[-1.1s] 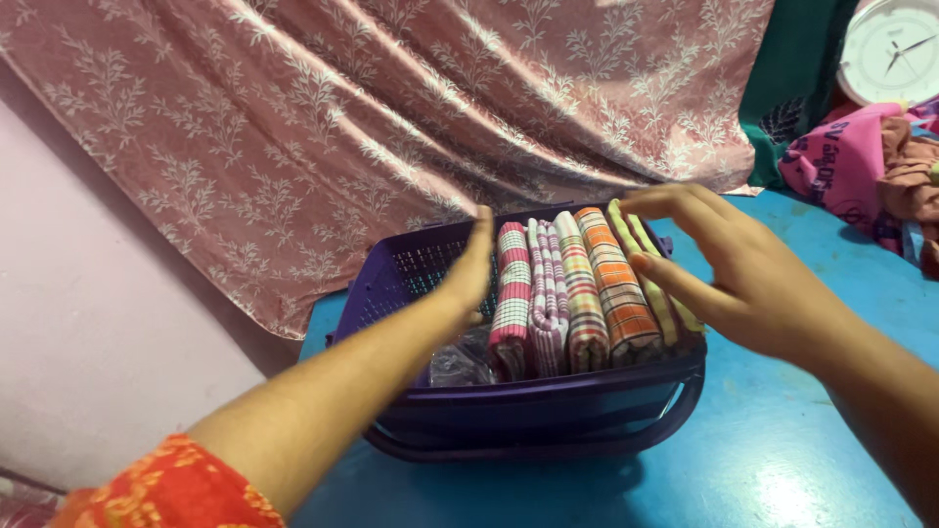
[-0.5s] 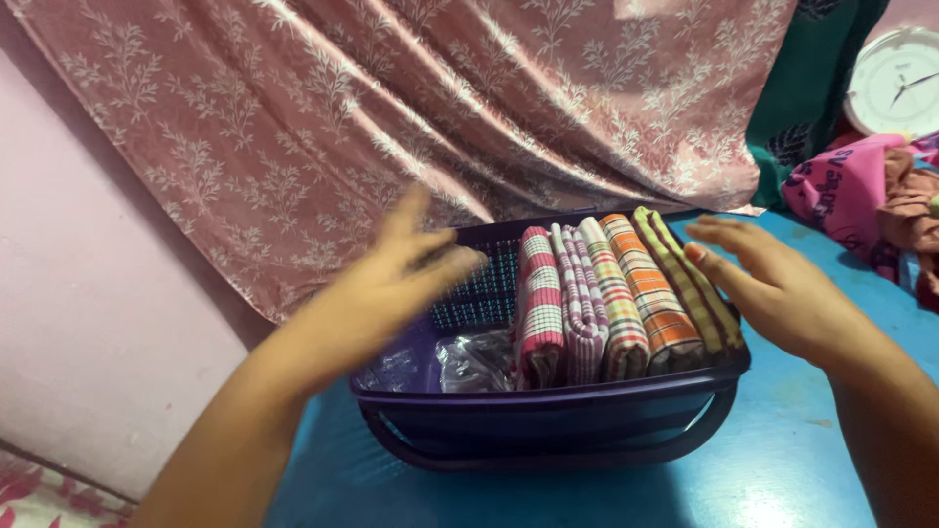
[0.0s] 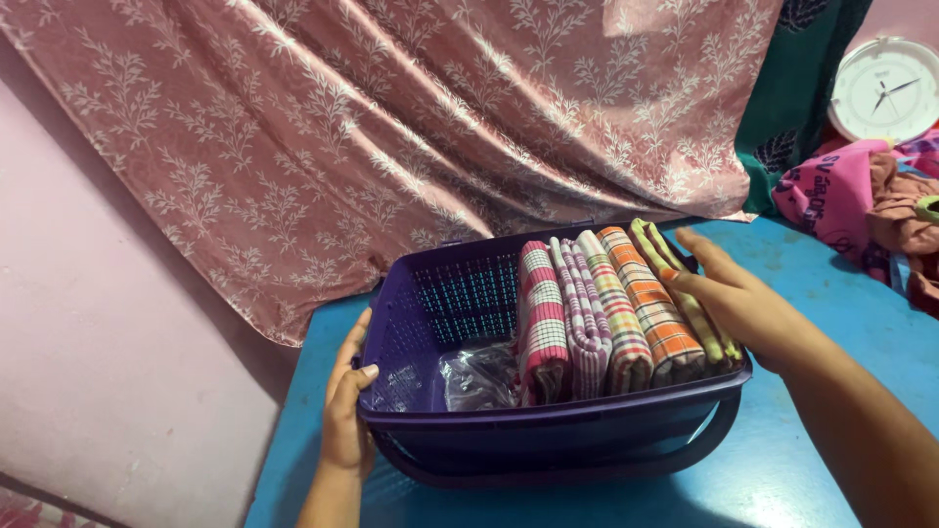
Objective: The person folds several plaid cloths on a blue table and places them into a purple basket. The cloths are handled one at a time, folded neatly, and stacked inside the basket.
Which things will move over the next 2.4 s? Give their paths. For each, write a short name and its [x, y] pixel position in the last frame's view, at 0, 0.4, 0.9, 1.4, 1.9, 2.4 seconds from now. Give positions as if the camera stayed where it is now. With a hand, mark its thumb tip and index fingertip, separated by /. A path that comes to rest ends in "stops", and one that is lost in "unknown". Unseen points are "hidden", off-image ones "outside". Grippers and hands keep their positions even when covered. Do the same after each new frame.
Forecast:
right hand: [681, 276]/[679, 236] [676, 276]/[669, 241] [679, 278]/[673, 241] [680, 277]/[672, 241] [680, 277]/[672, 241] [756, 231]/[748, 190]

